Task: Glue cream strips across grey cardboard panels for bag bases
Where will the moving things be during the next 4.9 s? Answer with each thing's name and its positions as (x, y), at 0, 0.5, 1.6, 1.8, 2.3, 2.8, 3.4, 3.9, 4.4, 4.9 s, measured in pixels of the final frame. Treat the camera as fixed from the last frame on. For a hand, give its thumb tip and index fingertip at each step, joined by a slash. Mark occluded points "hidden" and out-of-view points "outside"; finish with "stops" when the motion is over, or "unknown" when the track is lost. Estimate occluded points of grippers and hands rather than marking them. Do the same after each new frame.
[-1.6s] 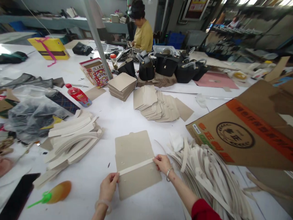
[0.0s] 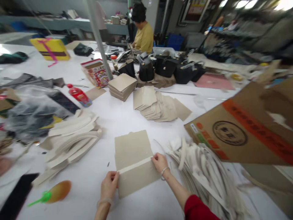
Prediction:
narrow cream strip: hidden hidden (150, 167) (139, 181) (134, 165) (133, 148) stops
left hand: (119, 172)/(118, 176) (120, 172)/(118, 174) (143, 155)/(147, 160) (127, 166)/(135, 176) (125, 168)/(127, 169) (120, 153)/(119, 158) stops
right hand: (153, 158)/(154, 161) (157, 158)/(157, 160) (153, 172)/(156, 173) (151, 185)/(153, 181) (150, 164)/(150, 166) (147, 144)/(149, 145) stops

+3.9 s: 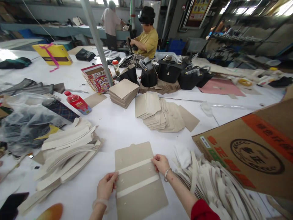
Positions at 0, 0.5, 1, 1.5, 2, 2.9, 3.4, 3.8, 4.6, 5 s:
narrow cream strip: hidden hidden hidden hidden hidden hidden hidden (177, 177) (136, 161) (134, 149)
left hand: (118, 172)/(117, 179) (117, 171)/(117, 177) (118, 172)/(118, 178) (118, 172)/(117, 177) (117, 174)/(116, 179) (107, 183)/(106, 183) (110, 185)/(107, 182) (154, 191)/(148, 172) (120, 166)/(119, 171) (118, 153)/(117, 157)
right hand: (152, 159)/(154, 161) (151, 158)/(153, 162) (152, 159)/(153, 161) (152, 159)/(154, 161) (157, 160)/(158, 162) (174, 161)/(175, 163) (177, 164)/(180, 164) (170, 166)/(169, 164) (152, 154)/(155, 156) (149, 144)/(150, 146)

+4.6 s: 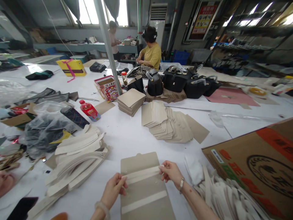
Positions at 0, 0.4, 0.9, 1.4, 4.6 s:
narrow cream strip: (142, 172) (140, 159) stops
left hand: (126, 177)/(125, 182) (125, 162)/(123, 166) (123, 161)/(123, 166) (123, 160)/(123, 166) (95, 171)/(95, 169)
right hand: (159, 166)/(162, 168) (156, 155)/(157, 157) (154, 153)/(157, 158) (154, 154)/(157, 157) (144, 184)/(143, 180)

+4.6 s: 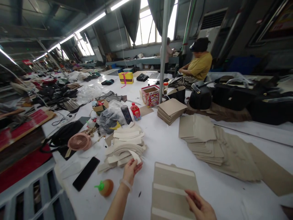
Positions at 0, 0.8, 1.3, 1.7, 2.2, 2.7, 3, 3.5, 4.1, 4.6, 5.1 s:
wide cream strip: (135, 156) (141, 195) (138, 219) outside outside outside outside outside outside stops
wide cream strip: hidden hidden hidden (109, 209) (123, 209) (143, 196) stops
left hand: (138, 160)/(137, 159) (145, 213)/(148, 212) outside outside outside outside outside outside outside stops
right hand: (183, 196)/(180, 192) (149, 214)/(146, 210) outside outside outside outside outside outside outside stops

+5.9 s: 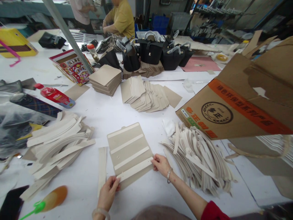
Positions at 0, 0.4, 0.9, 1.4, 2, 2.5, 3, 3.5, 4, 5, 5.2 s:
wide cream strip: (136, 169) (135, 170) (135, 168) (134, 167) (134, 167) (134, 167) (137, 165) (138, 165) stops
left hand: (120, 179)/(119, 184) (120, 179)/(118, 185) (120, 177)/(119, 183) (120, 175)/(120, 181) (120, 175)/(119, 180) (120, 175)/(119, 181) (119, 175)/(118, 181) (119, 175)/(118, 181) (118, 175)/(119, 180) (123, 174)/(125, 174) (119, 177)/(122, 175)
right hand: (152, 160)/(154, 162) (152, 160)/(154, 163) (152, 157)/(152, 160) (151, 156)/(152, 159) (151, 155)/(152, 159) (151, 155)/(152, 159) (150, 155)/(152, 160) (150, 155)/(152, 160) (150, 155)/(152, 160) (147, 157)/(150, 156) (148, 156)/(151, 157)

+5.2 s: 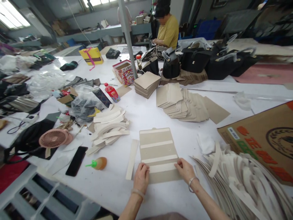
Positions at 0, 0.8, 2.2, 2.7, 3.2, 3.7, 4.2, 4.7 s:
wide cream strip: (132, 159) (133, 157) hidden hidden (157, 189) (160, 158) (157, 152) (157, 151)
left hand: (147, 170)/(150, 169) (130, 175)/(130, 167) unknown
right hand: (177, 164)/(179, 167) (165, 170)/(166, 173) unknown

